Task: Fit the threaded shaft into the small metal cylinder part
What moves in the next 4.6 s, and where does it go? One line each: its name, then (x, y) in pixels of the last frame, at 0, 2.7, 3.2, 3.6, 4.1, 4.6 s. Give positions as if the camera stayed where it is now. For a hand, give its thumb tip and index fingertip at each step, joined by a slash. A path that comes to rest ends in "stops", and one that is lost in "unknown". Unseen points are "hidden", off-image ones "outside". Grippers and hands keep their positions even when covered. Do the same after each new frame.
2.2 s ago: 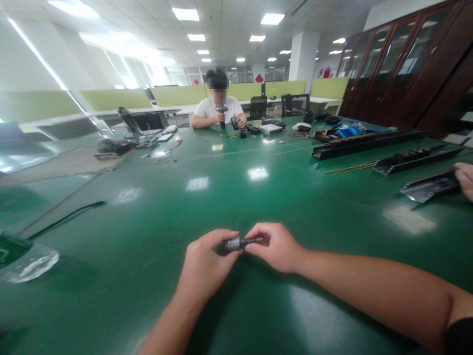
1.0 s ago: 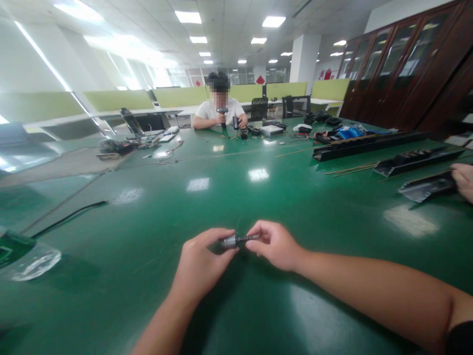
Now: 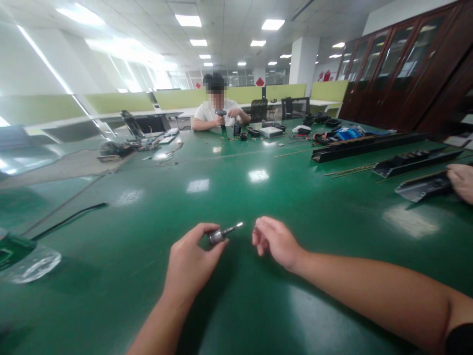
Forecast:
small metal cylinder with threaded shaft: (218, 236) hidden hidden hidden (219, 249) (216, 245)
right hand: (253, 222)/(255, 236) (238, 319)/(240, 301) (236, 315)/(240, 298) (229, 307)/(243, 292) (227, 280)/(242, 276) (227, 273)/(248, 274)

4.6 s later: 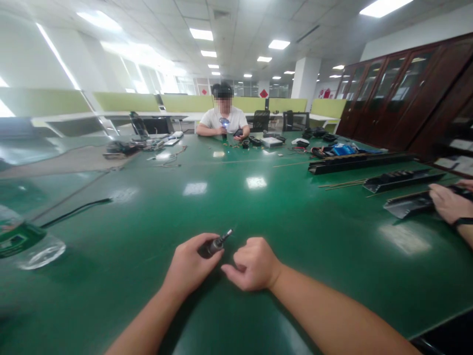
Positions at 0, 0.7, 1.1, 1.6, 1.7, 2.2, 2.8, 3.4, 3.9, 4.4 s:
small metal cylinder with threaded shaft: (215, 245) (211, 248) (223, 257) (222, 261) (222, 262) (226, 263) (227, 263) (227, 262) (224, 261) (223, 259)
left hand: (220, 250)/(220, 241) (218, 259)/(217, 244) (225, 264)/(229, 249) (226, 267)/(226, 254) (227, 268)/(226, 255) (231, 271)/(231, 257) (232, 269)/(232, 256) (231, 267)/(231, 255) (228, 268)/(228, 254) (228, 266)/(227, 252)
right hand: (224, 270)/(243, 273) (221, 268)/(239, 268) (241, 257)/(237, 232) (240, 266)/(235, 254) (239, 268)/(233, 255) (238, 267)/(234, 262) (240, 265)/(235, 262) (239, 265)/(239, 262) (242, 262)/(241, 260) (245, 255)/(243, 256)

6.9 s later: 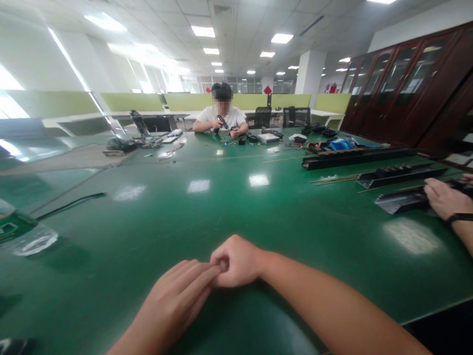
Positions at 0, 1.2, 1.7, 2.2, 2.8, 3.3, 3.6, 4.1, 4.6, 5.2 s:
small metal cylinder with threaded shaft: (9, 347) (9, 347) (102, 277) (150, 240) (203, 247) (208, 249) (210, 248) (206, 254) stops
right hand: (211, 290)/(214, 282) (201, 289)/(208, 280) (203, 293)/(210, 280) (206, 290)/(213, 277) (214, 261)/(217, 248) (212, 260)/(214, 247) (212, 260)/(215, 248) (215, 260)/(214, 254) (218, 259)/(218, 256) (219, 258)/(219, 255)

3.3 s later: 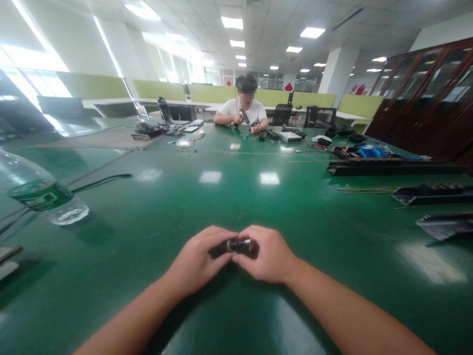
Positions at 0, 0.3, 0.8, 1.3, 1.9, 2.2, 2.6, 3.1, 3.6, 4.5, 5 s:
small metal cylinder with threaded shaft: (231, 246) (235, 246) (230, 251) (230, 252) (229, 250) (228, 250) (228, 250) (228, 249) (226, 247) (223, 244) (222, 242)
left hand: (233, 252)/(241, 240) (233, 253)/(244, 238) (231, 255)/(235, 248) (232, 254)/(235, 249) (231, 253)/(234, 246) (230, 253)/(233, 246) (230, 253)/(233, 245) (230, 252)/(232, 244) (229, 251)/(231, 244) (226, 247)/(228, 240) (225, 247)/(226, 239)
right hand: (236, 259)/(237, 245) (236, 259)/(239, 246) (239, 259)/(238, 253) (241, 258)/(242, 255) (242, 257)/(243, 254) (243, 256)/(243, 253) (243, 256)/(243, 253) (243, 254)/(244, 251) (243, 255)/(244, 251) (246, 249)/(248, 247) (246, 247)/(248, 245)

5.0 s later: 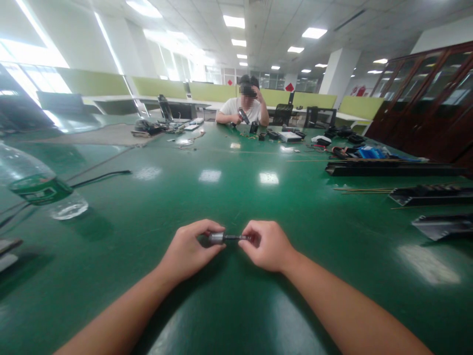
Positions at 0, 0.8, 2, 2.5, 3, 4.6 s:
small metal cylinder with threaded shaft: (219, 238) (218, 236) hidden hidden outside outside
right hand: (242, 243)/(244, 242) (243, 243)/(245, 241) (247, 251)/(260, 252) (244, 259)/(258, 258) (233, 281)/(249, 276) (225, 298)/(250, 281)

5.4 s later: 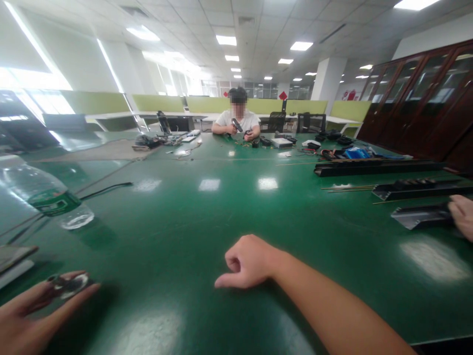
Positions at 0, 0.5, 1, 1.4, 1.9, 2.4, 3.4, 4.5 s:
small metal cylinder with threaded shaft: (183, 255) (226, 238) (219, 239) (224, 245) (226, 249) (228, 251) (228, 248) (227, 246)
right hand: (215, 291)/(240, 274) (243, 250)/(251, 250) (229, 254)/(243, 252) (232, 255)/(245, 254) (246, 265)/(249, 253) (241, 265)/(236, 249) (240, 257)/(234, 248) (239, 252)/(237, 251)

